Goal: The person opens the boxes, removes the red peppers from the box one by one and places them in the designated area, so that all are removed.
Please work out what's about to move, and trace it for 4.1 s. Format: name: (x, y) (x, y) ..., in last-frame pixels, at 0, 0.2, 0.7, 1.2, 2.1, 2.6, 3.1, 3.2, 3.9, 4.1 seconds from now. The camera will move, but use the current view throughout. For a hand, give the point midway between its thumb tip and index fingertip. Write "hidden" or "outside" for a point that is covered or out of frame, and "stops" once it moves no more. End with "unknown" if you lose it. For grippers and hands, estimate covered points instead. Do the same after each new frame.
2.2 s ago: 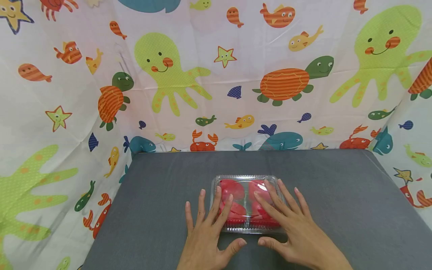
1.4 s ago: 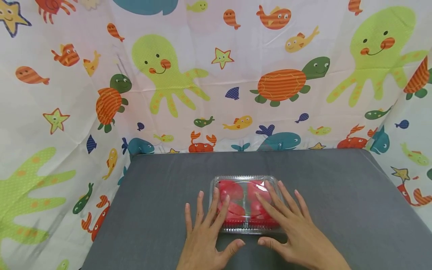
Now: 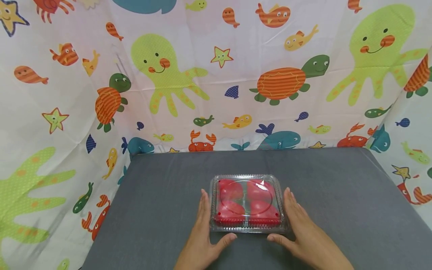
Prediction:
left hand: (222, 210) (221, 210) (220, 211) (220, 211) (216, 208) (217, 208) (219, 208) (218, 207) (213, 205) (213, 203)
right hand: (276, 212) (276, 213) (277, 215) (277, 216) (276, 216) (277, 216) (284, 206) (284, 204) (285, 181) (286, 176)

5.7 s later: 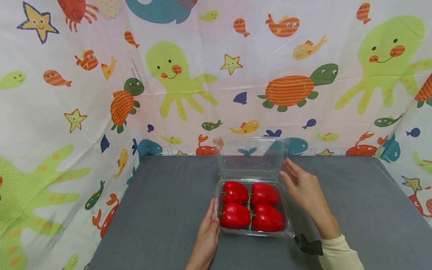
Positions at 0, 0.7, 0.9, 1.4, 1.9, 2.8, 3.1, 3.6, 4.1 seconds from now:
right hand: (284, 166) (281, 169) (280, 170) (279, 171) (278, 173) (277, 183) (272, 192) (264, 213) (261, 215)

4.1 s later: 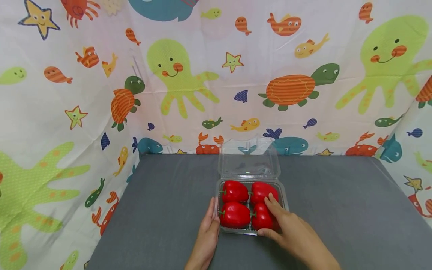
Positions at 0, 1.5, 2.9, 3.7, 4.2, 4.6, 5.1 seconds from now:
red bell pepper: (267, 217) (267, 216) (267, 210) (273, 202) (280, 196) (286, 192) (292, 187)
right hand: (261, 213) (263, 213) (268, 208) (274, 201) (280, 195) (287, 192) (293, 186)

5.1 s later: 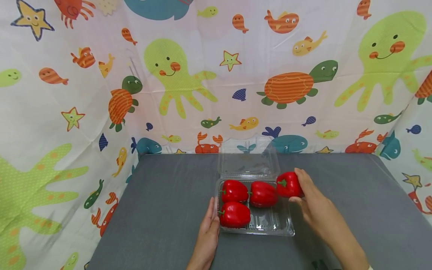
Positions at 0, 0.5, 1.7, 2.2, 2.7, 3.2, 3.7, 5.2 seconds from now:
red bell pepper: (291, 185) (294, 182) (300, 182) stops
right hand: (292, 185) (295, 182) (299, 181) (297, 181) (297, 183) (297, 182) (295, 182) (271, 186)

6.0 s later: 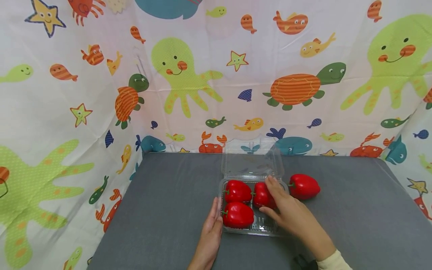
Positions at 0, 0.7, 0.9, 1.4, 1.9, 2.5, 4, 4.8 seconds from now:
red bell pepper: (267, 195) (267, 195) (267, 194) (268, 194) (267, 194) (266, 192) (275, 183) (284, 178)
right hand: (264, 195) (263, 195) (263, 194) (264, 193) (264, 193) (264, 192) (275, 186) (284, 180)

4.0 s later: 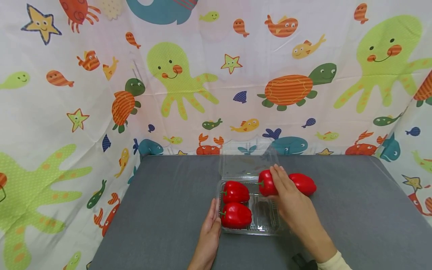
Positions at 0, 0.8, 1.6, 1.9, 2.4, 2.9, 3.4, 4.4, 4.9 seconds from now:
red bell pepper: (271, 183) (280, 178) (288, 176) (291, 175) (296, 175) (299, 175) (304, 174) (315, 175) (321, 176)
right hand: (271, 185) (280, 180) (288, 177) (292, 177) (296, 176) (300, 176) (305, 175) (316, 176) (322, 177)

